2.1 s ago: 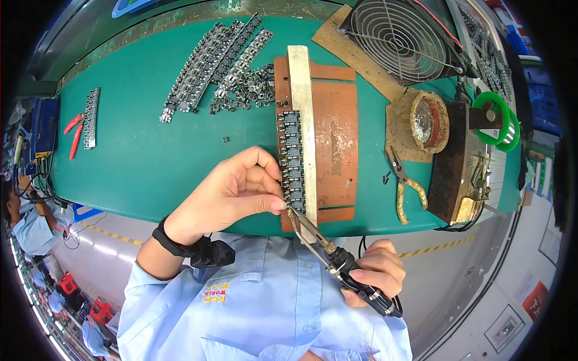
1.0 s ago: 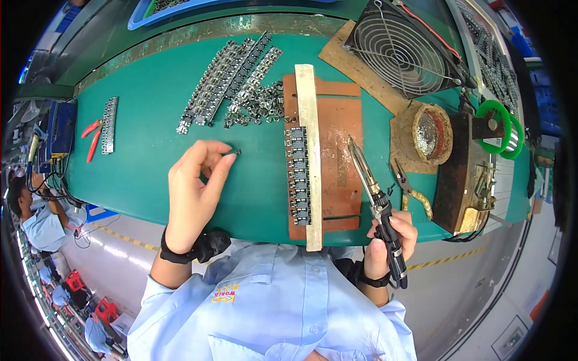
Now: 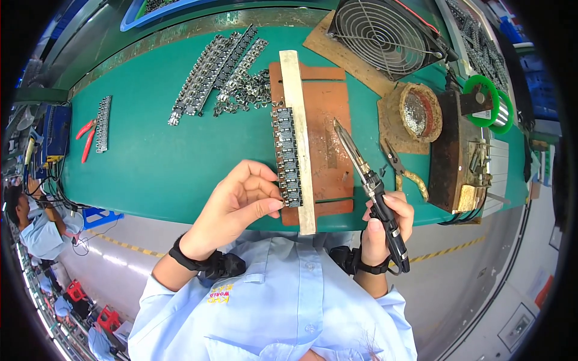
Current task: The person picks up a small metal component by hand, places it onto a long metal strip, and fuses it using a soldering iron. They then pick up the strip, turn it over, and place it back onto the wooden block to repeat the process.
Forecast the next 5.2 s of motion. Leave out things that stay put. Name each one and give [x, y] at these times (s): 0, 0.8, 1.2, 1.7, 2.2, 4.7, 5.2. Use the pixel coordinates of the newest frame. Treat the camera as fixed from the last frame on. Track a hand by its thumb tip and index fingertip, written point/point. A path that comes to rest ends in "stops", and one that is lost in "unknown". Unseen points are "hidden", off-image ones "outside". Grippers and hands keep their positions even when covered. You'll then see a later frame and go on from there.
black-handled soldering iron: [374, 190] [374, 189] [368, 191] [370, 190] [368, 238] [344, 261] [427, 190]
left hand: [276, 202]/[273, 179] [278, 204]/[276, 181] [279, 202]/[272, 185] [277, 205]/[272, 199] [276, 205]/[273, 191] stops
right hand: [368, 223]/[386, 194] [367, 223]/[385, 199] [363, 225]/[381, 197] [363, 221]/[380, 198] [358, 266]/[383, 240] [340, 285]/[357, 266] [412, 197]/[433, 185]

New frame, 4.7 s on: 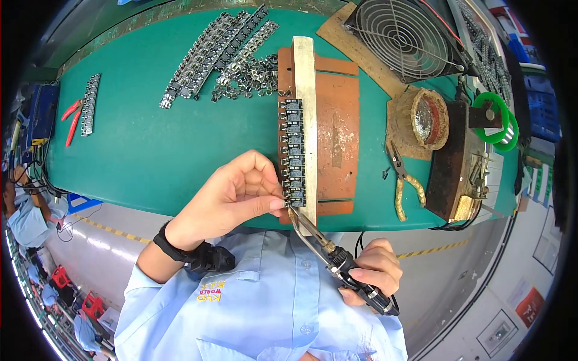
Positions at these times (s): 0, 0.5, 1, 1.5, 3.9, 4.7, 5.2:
black-handled soldering iron: [341, 264] [426, 197] [375, 204] [351, 261] [425, 195] [372, 191] [373, 192]
long dark strip of components: [293, 153] [293, 155] [295, 155] [292, 153] hidden [297, 154] [307, 154]
left hand: [278, 203]/[273, 185] [277, 204]/[276, 187] [281, 210]/[280, 189] [279, 204]/[279, 210] unknown
right hand: [336, 287]/[355, 270] [411, 203]/[432, 192] [355, 233]/[384, 215] [344, 289]/[368, 269] [408, 207]/[432, 196] [353, 214]/[379, 199] [352, 214]/[380, 199]

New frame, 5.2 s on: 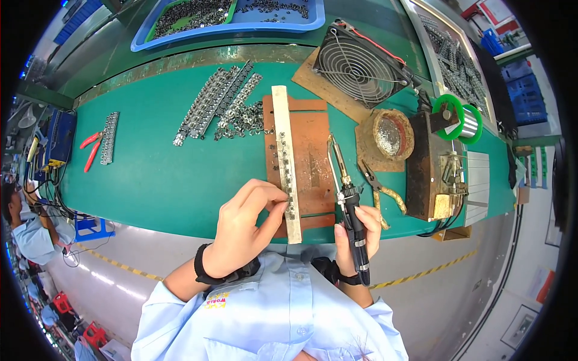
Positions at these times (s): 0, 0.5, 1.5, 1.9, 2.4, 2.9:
long dark strip of components: [286, 175] [285, 175] [276, 183] stops
left hand: [282, 204]/[281, 198] [279, 204]/[278, 201] [270, 199]/[267, 195] [278, 203]/[273, 199] [278, 206]/[270, 200] [273, 205]/[268, 188]

